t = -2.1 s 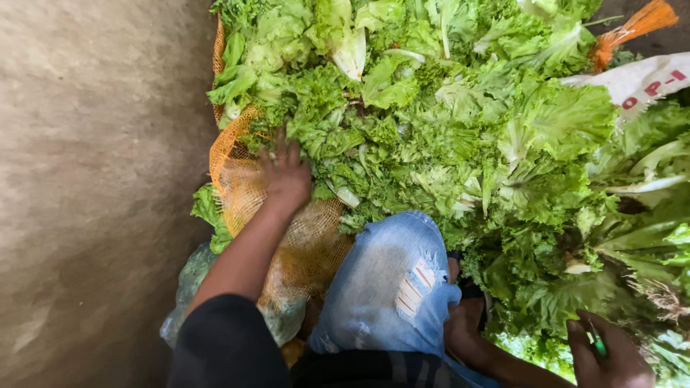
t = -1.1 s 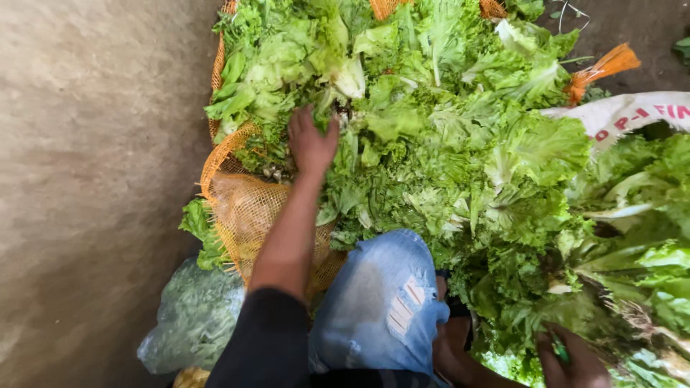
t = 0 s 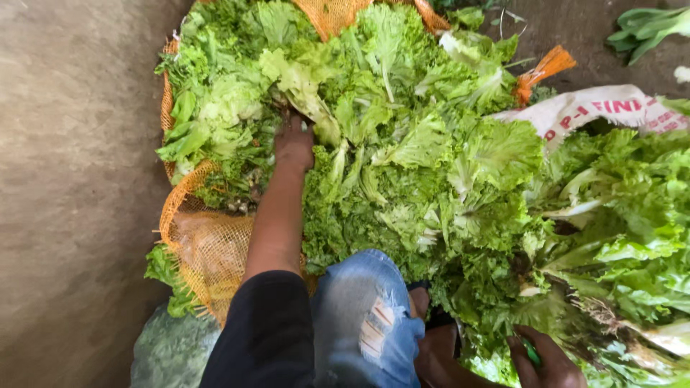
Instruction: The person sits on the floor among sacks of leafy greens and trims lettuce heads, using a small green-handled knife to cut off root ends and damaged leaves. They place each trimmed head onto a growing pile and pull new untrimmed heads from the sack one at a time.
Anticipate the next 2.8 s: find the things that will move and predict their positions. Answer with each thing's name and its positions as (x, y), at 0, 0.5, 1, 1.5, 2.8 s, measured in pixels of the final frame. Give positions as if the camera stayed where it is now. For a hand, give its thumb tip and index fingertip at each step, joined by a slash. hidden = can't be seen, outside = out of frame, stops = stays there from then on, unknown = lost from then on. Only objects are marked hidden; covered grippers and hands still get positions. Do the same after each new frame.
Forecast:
small green-handled knife: (530, 351) (530, 350) (524, 343) (480, 299) (391, 192)
frilly lettuce head with thick white stem: hidden (306, 169) (260, 100) (423, 164) (380, 118)
left hand: (301, 156)/(308, 124) (302, 161)/(304, 150) (201, 118)/(193, 99) (381, 175)/(377, 165) (326, 151)/(322, 144)
right hand: (512, 346)/(521, 332) (509, 342)/(517, 328) (504, 337)/(513, 323) (472, 310)/(479, 299) (386, 209)/(396, 206)

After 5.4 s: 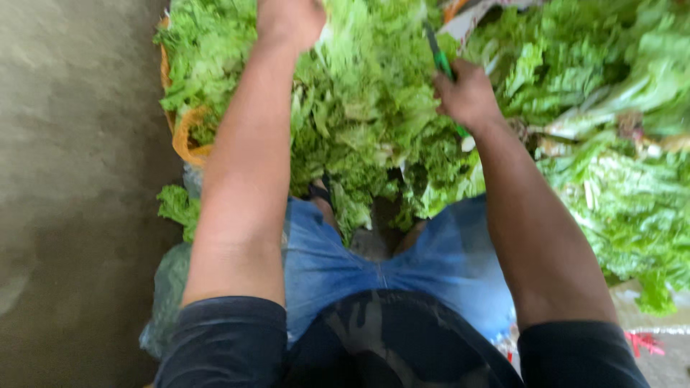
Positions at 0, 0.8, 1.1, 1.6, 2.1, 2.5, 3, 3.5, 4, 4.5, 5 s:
small green-handled knife: (440, 58) (319, 75) (314, 120) (413, 33) (400, 40) (404, 34) (406, 30) (341, 5) (353, 15) (344, 22) (354, 25)
frilly lettuce head with thick white stem: (361, 38) (331, 41) (319, 36) (335, 53) (367, 60) (369, 45) (377, 30) (341, 1) (324, 35) (326, 29) (322, 30)
left hand: (305, 12)/(313, 9) (292, 78)/(287, 75) (282, 77)/(280, 74) (299, 130)/(300, 130) (352, 110)/(346, 102) (322, 123)/(323, 113) (349, 68)/(349, 55) (320, 40)/(324, 16) (329, 52)/(334, 42) (329, 45)/(333, 33) (325, 56)/(329, 42)
right hand: (433, 73)/(437, 78) (317, 89)/(327, 96) (309, 126)/(320, 130) (400, 48)/(414, 54) (391, 49)/(406, 48) (395, 42)/(407, 39) (399, 39)/(411, 35) (338, 37)/(339, 3) (345, 48)/(349, 35) (337, 50)/(354, 41) (373, 41)/(376, 36)

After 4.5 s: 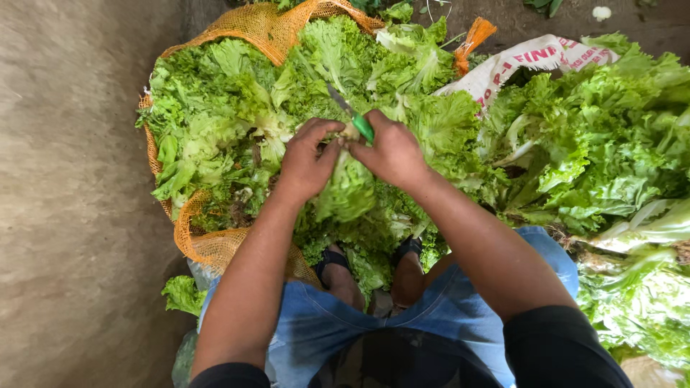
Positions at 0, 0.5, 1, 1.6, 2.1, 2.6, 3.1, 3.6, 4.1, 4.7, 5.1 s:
small green-handled knife: (355, 116) (367, 118) (362, 124) (358, 128) (392, 102) (348, 166) (383, 108) (379, 121) (385, 116) (508, 52) (471, 83)
frilly lettuce head with thick white stem: (347, 181) (341, 176) (364, 193) (371, 217) (314, 157) (302, 155) (287, 145) (269, 130) (282, 140) (424, 128) (416, 121)
left hand: (340, 144)/(343, 129) (335, 152)/(338, 135) (328, 141)/(327, 117) (340, 139)/(339, 125) (250, 105)/(253, 101) (245, 104)/(248, 101) (222, 107)/(227, 103) (205, 107)/(219, 106) (218, 108)/(230, 108) (369, 116)/(353, 99) (304, 136)/(296, 119)
right hand: (349, 148)/(367, 135) (390, 135)/(393, 129) (354, 156)/(357, 139) (344, 166)/(356, 142) (399, 130)/(396, 96) (349, 186)/(341, 133) (382, 134)/(385, 97) (373, 144)/(376, 96) (366, 135)/(367, 105) (470, 76)/(484, 55) (443, 98)/(450, 73)

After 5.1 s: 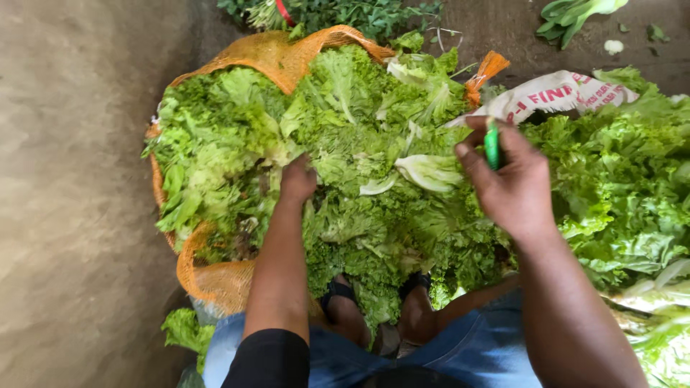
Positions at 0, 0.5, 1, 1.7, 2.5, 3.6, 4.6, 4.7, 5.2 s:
small green-handled knife: (492, 138) (456, 137) (369, 184) (376, 181) (418, 168) (422, 161) (451, 161) (442, 168) (419, 175)
small pale green lettuce head: (336, 167) (340, 140) (378, 242) (372, 244) (389, 221) (293, 190) (382, 187) stops
broad leafy lettuce head: hidden hidden hidden hidden hidden hidden hidden (238, 156) (251, 144)
left hand: (312, 165)/(304, 148) (311, 146)/(303, 120) (359, 212)/(358, 185) (338, 188)/(339, 173) (377, 186)/(374, 162) (219, 155)/(240, 144) (271, 171)/(263, 161) (265, 170)/(252, 166) (267, 160)/(270, 155)
right hand: (462, 151)/(470, 127) (436, 161)/(446, 135) (375, 210)/(367, 186) (369, 220)/(371, 193) (399, 193)/(402, 184) (414, 178)/(418, 171) (433, 177)/(438, 160) (425, 181)/(429, 165) (406, 190)/(409, 172)

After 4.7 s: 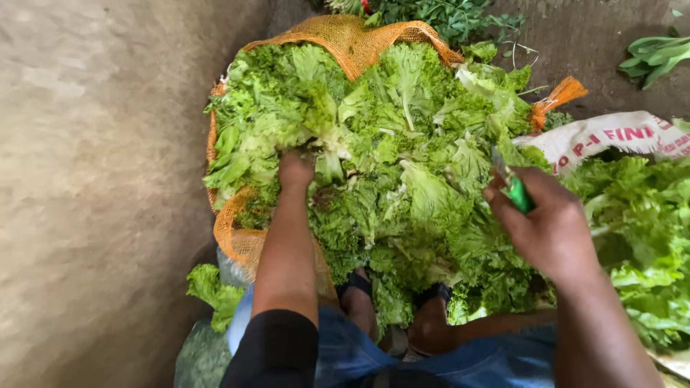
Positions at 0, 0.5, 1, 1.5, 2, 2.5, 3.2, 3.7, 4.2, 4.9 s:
small green-handled knife: (512, 184) (483, 187) (493, 179) (532, 177) (413, 217) (412, 223) (420, 217) (426, 213) (406, 232) (387, 229)
broad leafy lettuce head: (289, 131) (304, 123) (341, 59) (418, 125) (412, 172) (412, 178) (414, 173) (401, 172) (390, 175) (392, 160)
left hand: (312, 151)/(300, 144) (315, 142)/(318, 137) (309, 68)/(314, 71) (397, 182)/(388, 169) (391, 214)/(387, 216) (390, 221)/(385, 220) (370, 211)/(375, 208) (338, 214)/(338, 205) (316, 217)/(312, 221) (349, 223)/(344, 213)
right hand: (490, 194)/(498, 179) (467, 199)/(473, 182) (476, 196)/(485, 178) (509, 200)/(522, 176) (420, 229)/(429, 229) (409, 231)/(418, 232) (416, 244)/(421, 241) (428, 226)/(441, 222) (406, 244)/(418, 238) (385, 240)/(399, 232)

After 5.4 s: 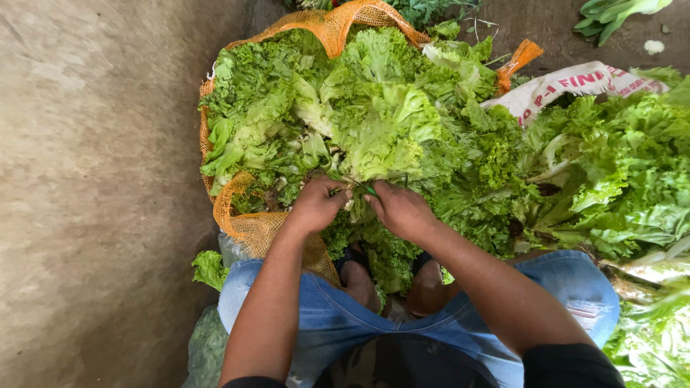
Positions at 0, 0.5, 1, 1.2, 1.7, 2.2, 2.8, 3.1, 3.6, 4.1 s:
small green-handled knife: (368, 189) (369, 187) (385, 210) (403, 182) (467, 156) (470, 155) (465, 151) (469, 146) (416, 158) (409, 159)
broad leafy lettuce head: (386, 131) (386, 130) (396, 138) (396, 138) (406, 133) (377, 109) (398, 119) (403, 103) (405, 151) (378, 173)
left hand: (351, 194)/(344, 189) (350, 193)/(345, 188) (322, 180)/(323, 175) (297, 174)/(293, 165) (371, 167)/(359, 163) (348, 145)/(334, 130) (356, 141)/(348, 131) (351, 110)/(345, 100) (347, 121)/(344, 118) (349, 138)/(333, 107)
right hand: (368, 198)/(379, 192) (369, 198)/(382, 193) (379, 213)/(388, 209) (398, 188)/(410, 185) (455, 162)/(471, 161) (458, 162)/(468, 158) (456, 157)/(462, 150) (458, 154)/(467, 150) (394, 187)/(410, 148) (381, 176)/(391, 165)

